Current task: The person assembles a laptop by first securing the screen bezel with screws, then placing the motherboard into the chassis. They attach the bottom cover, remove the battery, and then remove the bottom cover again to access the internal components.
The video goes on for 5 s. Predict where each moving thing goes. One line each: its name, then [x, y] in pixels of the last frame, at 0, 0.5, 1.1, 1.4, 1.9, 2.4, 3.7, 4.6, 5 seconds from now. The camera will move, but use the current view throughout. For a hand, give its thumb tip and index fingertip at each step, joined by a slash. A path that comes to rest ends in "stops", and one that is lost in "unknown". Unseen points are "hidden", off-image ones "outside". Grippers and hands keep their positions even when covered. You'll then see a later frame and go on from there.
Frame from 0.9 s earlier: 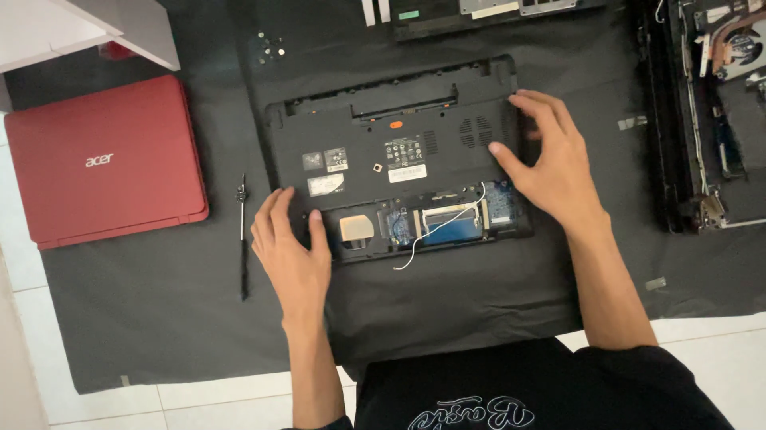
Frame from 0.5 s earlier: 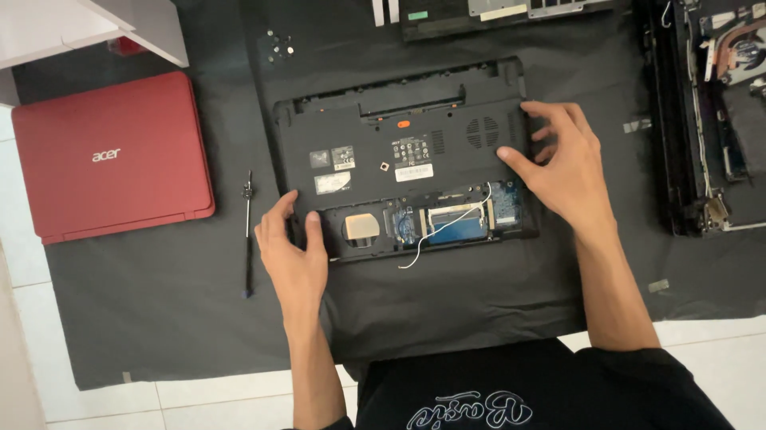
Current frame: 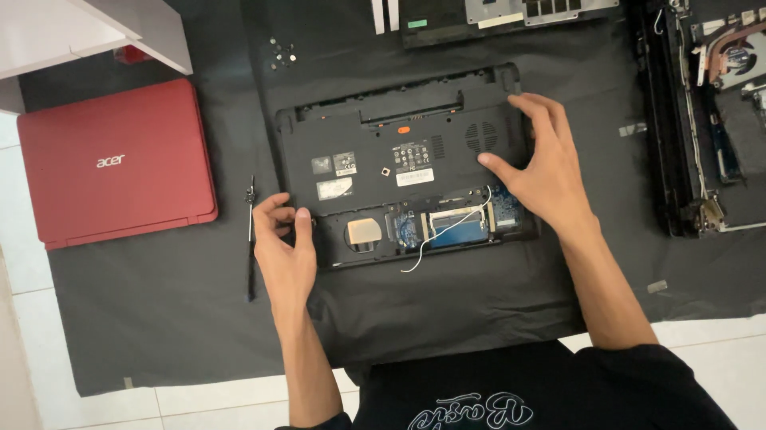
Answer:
black laptop with open underside bay: [407, 166] [407, 166] [407, 166] [407, 166] [416, 168] [425, 176] [458, 194] [495, 214] [514, 214]
left hand: [302, 210]/[284, 196] [303, 198]/[287, 179] [301, 180]/[283, 163] [290, 162]/[285, 163] [323, 223]/[297, 212] [325, 238]/[295, 220] [302, 247]/[304, 230] [410, 316]/[388, 303] [517, 361]/[502, 339]
right hand: [484, 161]/[512, 102] [422, 147]/[428, 98] [416, 136]/[425, 113] [466, 90]/[476, 70] [516, 187]/[540, 153] [535, 202]/[555, 151] [683, 231]/[682, 231] [528, 258]/[535, 240] [624, 237]/[589, 215]

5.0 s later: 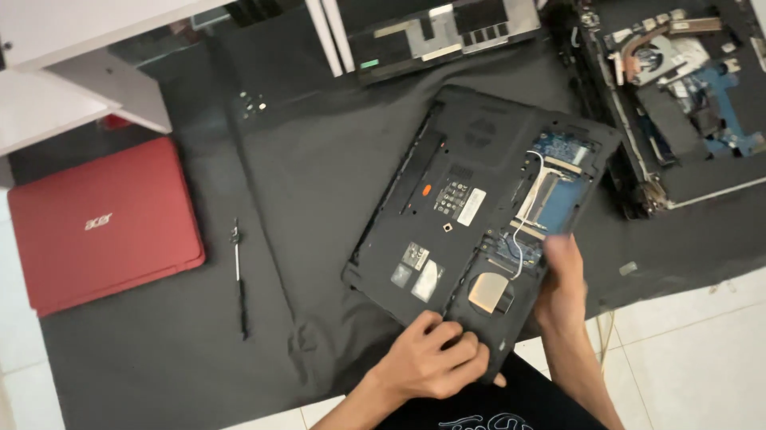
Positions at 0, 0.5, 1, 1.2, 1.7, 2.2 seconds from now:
black laptop with open underside bay: [476, 227] [483, 226] [471, 221] [443, 265] [413, 329] [403, 284]
left hand: [499, 368]/[482, 348] [517, 401]/[499, 341] [410, 261]/[348, 209] [358, 265]/[309, 189] [293, 340]/[274, 296] [273, 319]/[243, 274]
right hand: [582, 236]/[548, 219] [538, 234]/[540, 213] [547, 226]/[543, 185] [509, 270]/[487, 221] [605, 316]/[468, 291] [603, 264]/[569, 224]

